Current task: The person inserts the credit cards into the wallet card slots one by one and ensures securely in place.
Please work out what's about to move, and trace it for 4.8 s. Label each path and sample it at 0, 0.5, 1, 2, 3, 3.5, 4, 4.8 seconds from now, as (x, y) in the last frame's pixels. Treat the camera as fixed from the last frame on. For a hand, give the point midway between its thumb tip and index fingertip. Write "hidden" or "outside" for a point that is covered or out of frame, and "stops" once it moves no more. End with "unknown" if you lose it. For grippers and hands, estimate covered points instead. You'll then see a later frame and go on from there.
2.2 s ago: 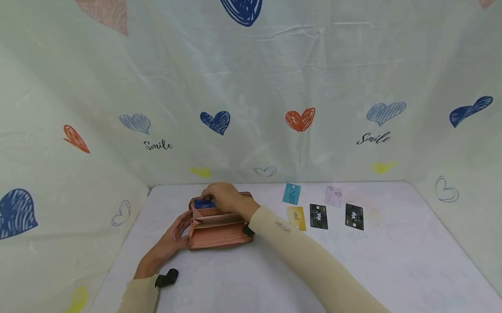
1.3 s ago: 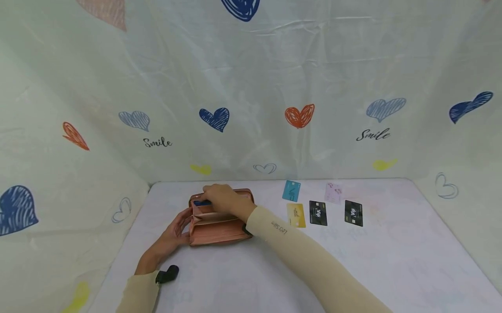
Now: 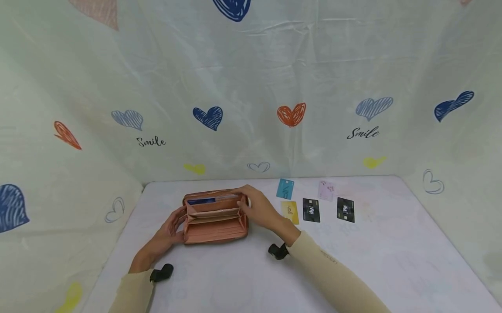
gold card: (290, 212) (290, 212) (290, 212) (286, 211) (280, 212) (281, 213) (280, 212) (266, 202)
right hand: (231, 199) (271, 204) (288, 209) (284, 213) (282, 215) (283, 212) (282, 210) (270, 200)

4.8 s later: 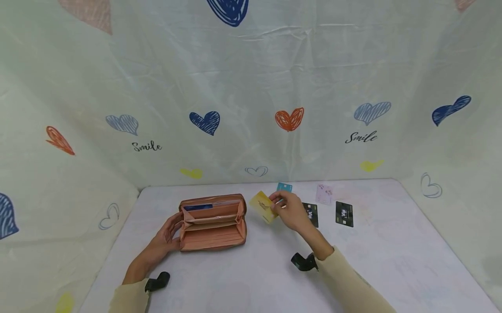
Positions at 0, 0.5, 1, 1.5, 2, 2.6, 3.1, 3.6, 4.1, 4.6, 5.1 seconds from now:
gold card: (264, 207) (249, 196) (231, 193) (225, 195) (225, 199) (223, 201) stops
right hand: (268, 205) (253, 194) (235, 191) (229, 193) (229, 195) (226, 198) stops

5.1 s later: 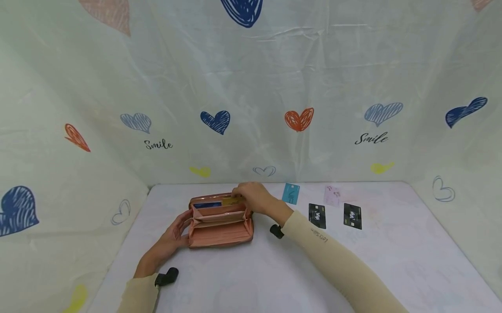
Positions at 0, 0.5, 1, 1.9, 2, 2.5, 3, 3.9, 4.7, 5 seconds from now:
gold card: (231, 202) (231, 202) (230, 201) (232, 203) (232, 203) (230, 207) (239, 209) stops
left hand: (190, 227) (190, 226) (190, 226) (191, 226) (191, 226) (190, 226) (190, 226) (190, 227) (184, 209) (189, 204)
right hand: (232, 199) (231, 202) (231, 203) (232, 206) (232, 207) (231, 207) (237, 209) (249, 230) (250, 231) (252, 227)

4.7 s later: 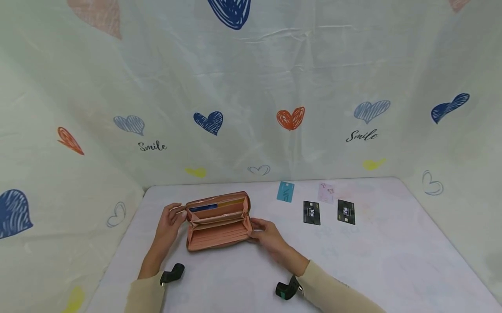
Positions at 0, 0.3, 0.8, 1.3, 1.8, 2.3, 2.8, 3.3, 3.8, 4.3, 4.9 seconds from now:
pink zip wallet: (219, 222) (220, 221) (221, 220) (225, 222) (230, 225) stops
left hand: (180, 210) (184, 205) (184, 212) (187, 221) (197, 223) (210, 211) (206, 214) (200, 220) (200, 221) (202, 205) (195, 204)
right hand: (246, 229) (248, 226) (252, 218) (245, 224) (250, 222) (250, 222) (247, 221) (245, 221) (247, 232) (248, 232) (250, 236)

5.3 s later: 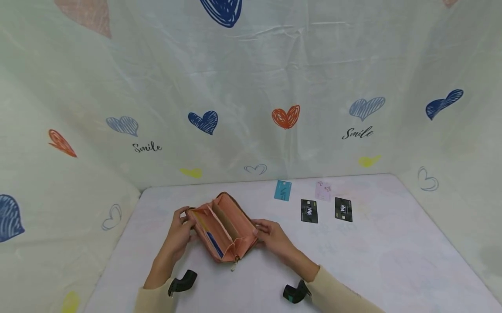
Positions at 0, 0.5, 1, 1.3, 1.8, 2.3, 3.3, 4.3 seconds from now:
pink zip wallet: (222, 228) (222, 227) (225, 223) (230, 221) (232, 222) (231, 221) (231, 220) (230, 226)
left hand: (186, 214) (184, 218) (186, 222) (191, 227) (192, 231) (192, 225) (199, 227) (197, 228)
right hand: (249, 229) (247, 220) (254, 215) (256, 208) (259, 208) (260, 206) (260, 205) (270, 206)

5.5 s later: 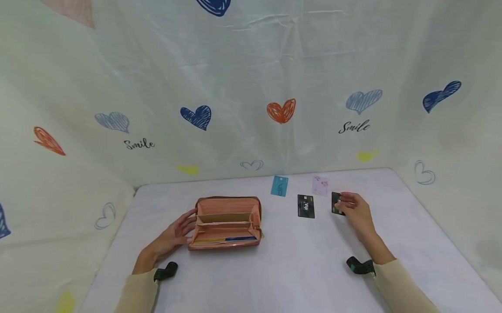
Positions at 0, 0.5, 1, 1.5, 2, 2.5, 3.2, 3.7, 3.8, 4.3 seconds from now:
black VIP card: (339, 203) (340, 204) (339, 203) (337, 201) (335, 202) (336, 199) (305, 196) (277, 193) (272, 193) (245, 191)
right hand: (339, 201) (348, 204) (343, 203) (340, 204) (342, 207) (346, 202) (311, 198) (282, 196) (277, 194) (250, 190)

